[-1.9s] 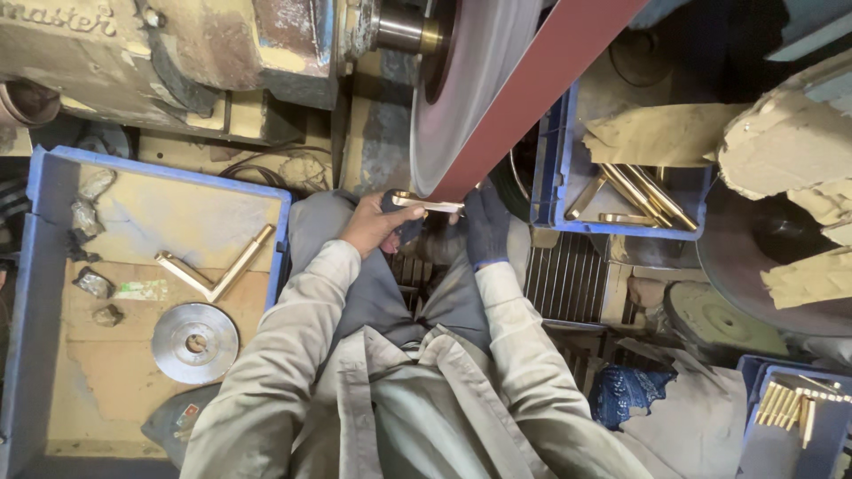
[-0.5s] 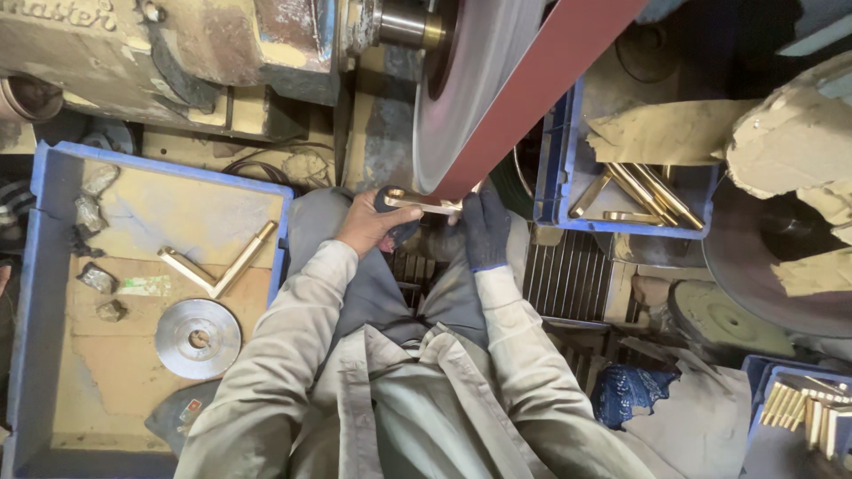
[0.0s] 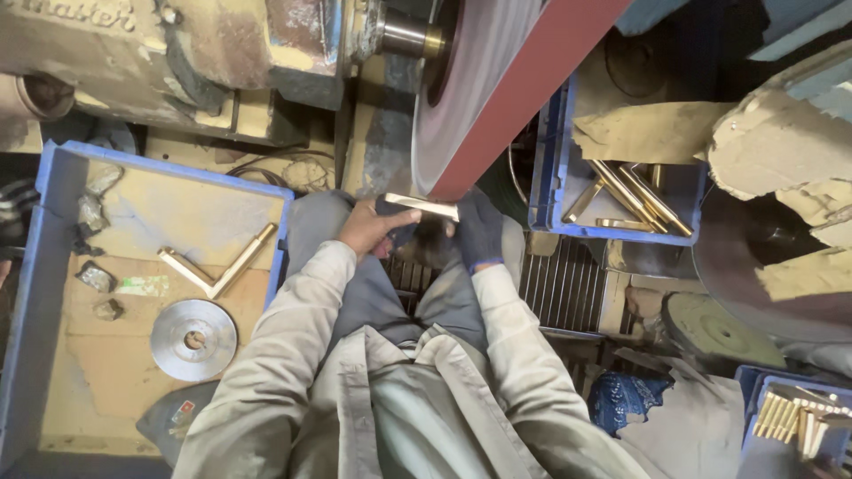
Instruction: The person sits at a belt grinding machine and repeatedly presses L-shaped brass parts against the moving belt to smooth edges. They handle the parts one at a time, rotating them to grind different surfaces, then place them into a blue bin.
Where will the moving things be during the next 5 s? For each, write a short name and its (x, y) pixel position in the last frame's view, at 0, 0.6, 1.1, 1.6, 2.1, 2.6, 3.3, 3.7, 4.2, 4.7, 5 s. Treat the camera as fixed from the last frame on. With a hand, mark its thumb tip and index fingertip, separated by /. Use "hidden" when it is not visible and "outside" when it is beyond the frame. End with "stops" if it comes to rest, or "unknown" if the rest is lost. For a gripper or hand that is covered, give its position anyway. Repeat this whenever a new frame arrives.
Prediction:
L-shaped brass part: (442, 209) (451, 289) (456, 293) (459, 295) (478, 311) (366, 324) (141, 315) (195, 294) (253, 293) stops
small dark cloth pad: (395, 218) (401, 265) (412, 266) (408, 270) (372, 237) (353, 291) (162, 288) (197, 269) (275, 239) (351, 236) (347, 235)
left hand: (416, 211)/(410, 217) (400, 223)/(414, 226) (445, 284)/(423, 237) (431, 270)/(429, 247) (402, 241)/(390, 216) (389, 303)/(379, 272) (193, 299)/(159, 287) (212, 276)/(191, 265) (301, 230)/(285, 233) (374, 232)/(360, 222) (369, 232)/(354, 222)
right hand: (464, 195)/(457, 194) (459, 304)/(457, 293) (452, 299)/(466, 286) (452, 303)/(461, 291) (483, 307)/(494, 283) (415, 320)/(418, 289) (394, 312)/(389, 292) (391, 303)/(386, 288) (395, 305)/(388, 292) (540, 255)/(543, 239) (640, 222)/(664, 212)

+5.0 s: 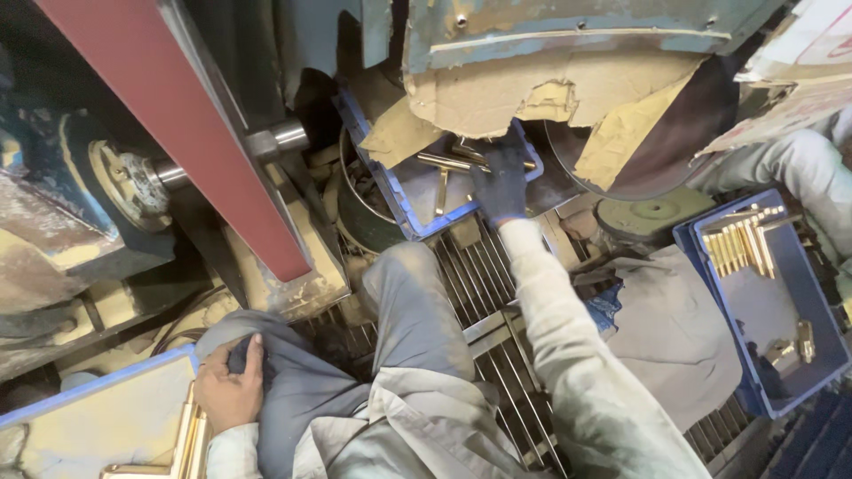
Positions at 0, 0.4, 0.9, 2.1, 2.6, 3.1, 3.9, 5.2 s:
L-shaped brass part: hidden hidden hidden (444, 184) (450, 183) (470, 237) (444, 289) (355, 329)
small dark cloth pad: (240, 357) (228, 361) (225, 360) (220, 358) (218, 360) (223, 359) hidden (287, 356)
left hand: (257, 340)/(241, 341) (246, 343)/(230, 344) (244, 341)/(229, 342) (238, 341)/(223, 342) (237, 344)/(218, 338) (240, 342)/(230, 337) (276, 378)/(255, 345) (305, 347)/(308, 342)
right hand: (472, 169)/(482, 150) (472, 179)/(475, 155) (454, 180)/(469, 174) (426, 183)/(439, 173) (429, 188)/(442, 174) (455, 250)/(446, 264) (434, 325)/(429, 333) (370, 346)/(355, 336)

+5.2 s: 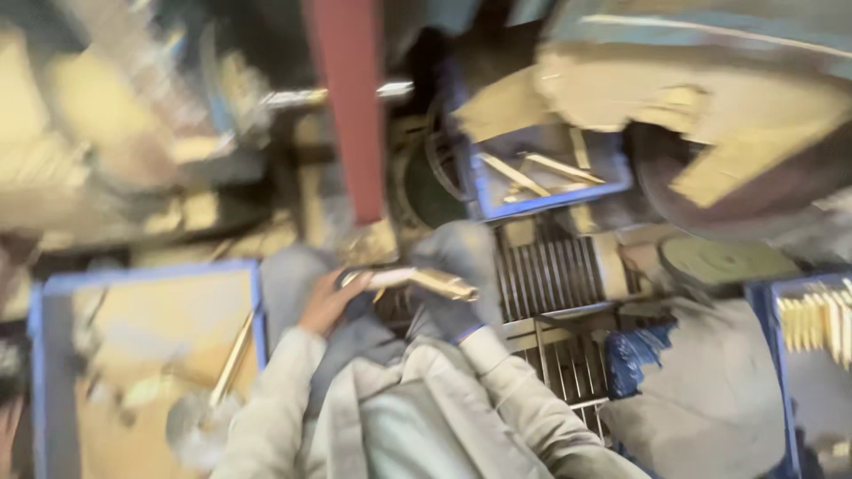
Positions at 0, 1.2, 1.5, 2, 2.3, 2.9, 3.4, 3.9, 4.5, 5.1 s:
L-shaped brass part: (413, 275) (401, 210) (396, 203) (375, 205) (392, 202) (382, 202) (381, 203) (388, 201) (390, 200) (400, 200)
small dark cloth pad: (349, 283) (341, 232) (339, 228) (321, 229) (338, 227) (326, 227) (328, 227) (337, 225) (336, 226) (345, 227)
left hand: (367, 279)/(369, 276) (352, 223)/(358, 219) (349, 217)/(355, 216) (330, 218)/(335, 216) (346, 215)/(351, 214) (335, 215)/(341, 215) (341, 219)/(343, 214) (350, 218)/(352, 215) (347, 216)/(348, 217) (354, 213)/(356, 216)
right hand: (422, 295)/(410, 282) (406, 215)/(408, 197) (397, 204)/(401, 189) (375, 201)/(374, 187) (391, 200)/(392, 192) (382, 197)/(381, 191) (380, 194)/(378, 187) (386, 192)/(385, 192) (390, 193)/(392, 201) (406, 193)/(405, 199)

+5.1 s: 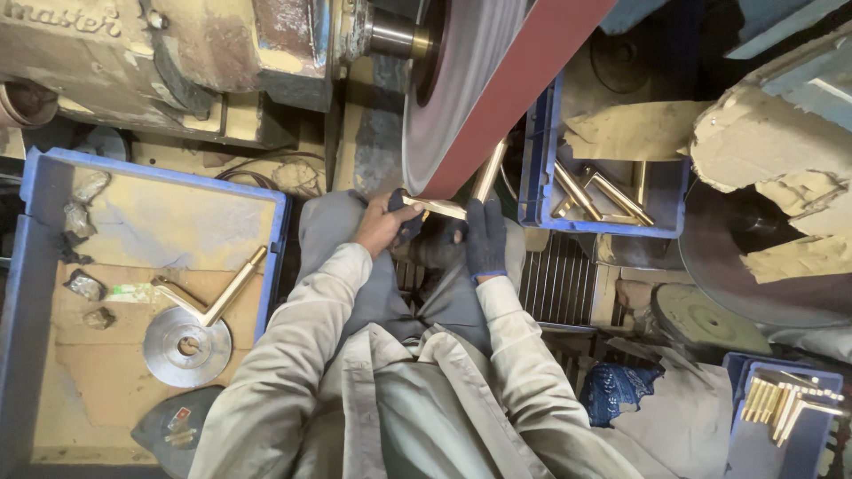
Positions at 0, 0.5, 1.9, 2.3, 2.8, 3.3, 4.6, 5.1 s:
L-shaped brass part: (467, 212) (451, 208) (441, 209) (464, 230) (473, 221) (472, 212) (466, 208) (458, 207)
small dark cloth pad: (403, 214) (391, 210) (384, 216) (396, 220) (410, 220) (412, 213) (407, 212) (403, 212)
left hand: (419, 205)/(418, 208) (406, 201)/(406, 203) (396, 208)/(398, 213) (415, 228)/(417, 209) (419, 213)/(421, 207) (422, 198)/(420, 208) (415, 198)/(416, 208) (411, 200)/(415, 209)
right hand: (474, 206)/(468, 209) (459, 214)/(460, 195) (448, 229)/(454, 194) (467, 232)/(476, 212) (477, 214)/(477, 207) (482, 220)/(483, 200) (466, 229)/(474, 195) (462, 230)/(470, 195)

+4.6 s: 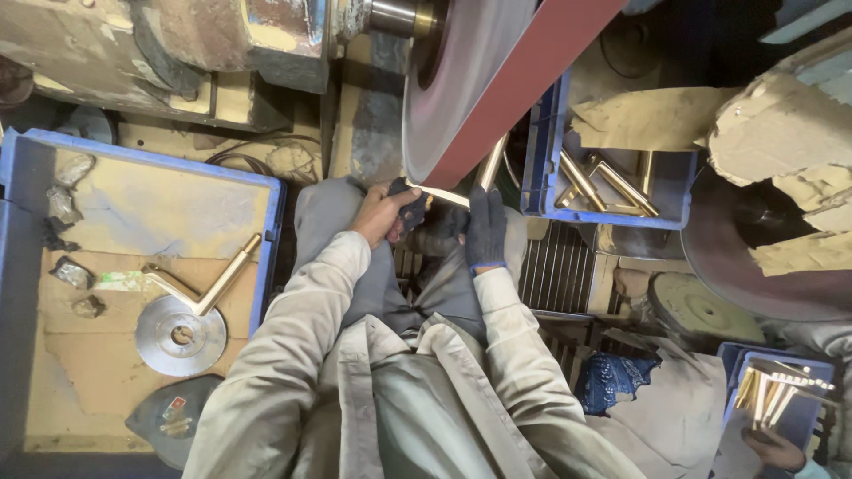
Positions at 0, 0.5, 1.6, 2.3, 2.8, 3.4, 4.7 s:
L-shaped brass part: (469, 201) (461, 200) (460, 195) (457, 196) (467, 227) (513, 266) (482, 204)
small dark cloth pad: (409, 204) (404, 203) (403, 198) (402, 202) (392, 225) (418, 268) (425, 202)
left hand: (417, 189)/(418, 200) (413, 192)/(417, 201) (413, 186)/(408, 193) (410, 191)/(408, 195) (407, 227)/(409, 201) (442, 280)/(452, 242) (438, 193)/(436, 199)
right hand: (468, 222)/(477, 187) (463, 222)/(473, 187) (468, 209)/(472, 178) (470, 192)/(463, 189) (471, 230)/(474, 208) (505, 273)/(514, 244) (488, 183)/(485, 187)

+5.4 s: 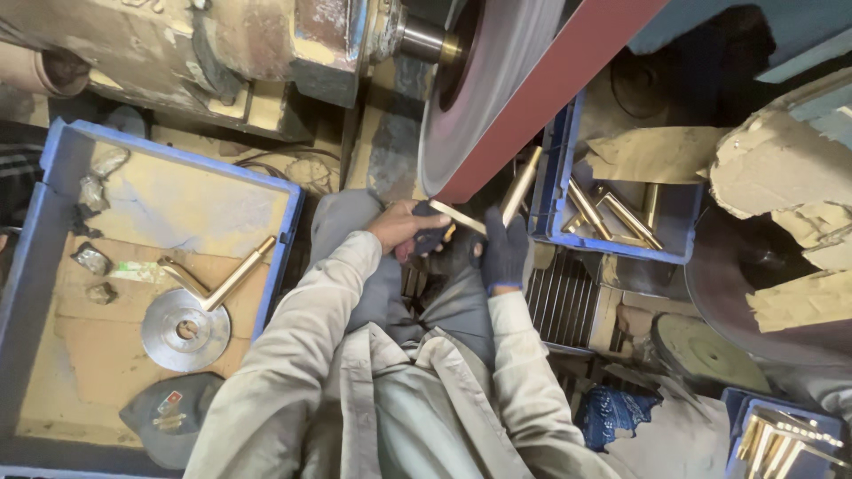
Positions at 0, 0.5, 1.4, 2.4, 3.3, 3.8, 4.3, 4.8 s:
L-shaped brass part: (489, 229) (505, 279) (511, 282) (481, 213) (479, 214) (464, 204) (468, 207) (472, 213)
small dark cloth pad: (427, 229) (422, 259) (363, 240) (417, 211) stops
left hand: (446, 218)/(443, 227) (434, 269)/(445, 242) (378, 255)/(375, 215) (438, 212)/(436, 209) (438, 210)/(429, 212) stops
right hand: (493, 216)/(496, 209) (502, 279)/(506, 264) (521, 285)/(530, 259) (489, 196)/(493, 198) (487, 195)/(491, 200) (476, 184)/(474, 189) (483, 191)/(487, 182) (484, 199)/(491, 182)

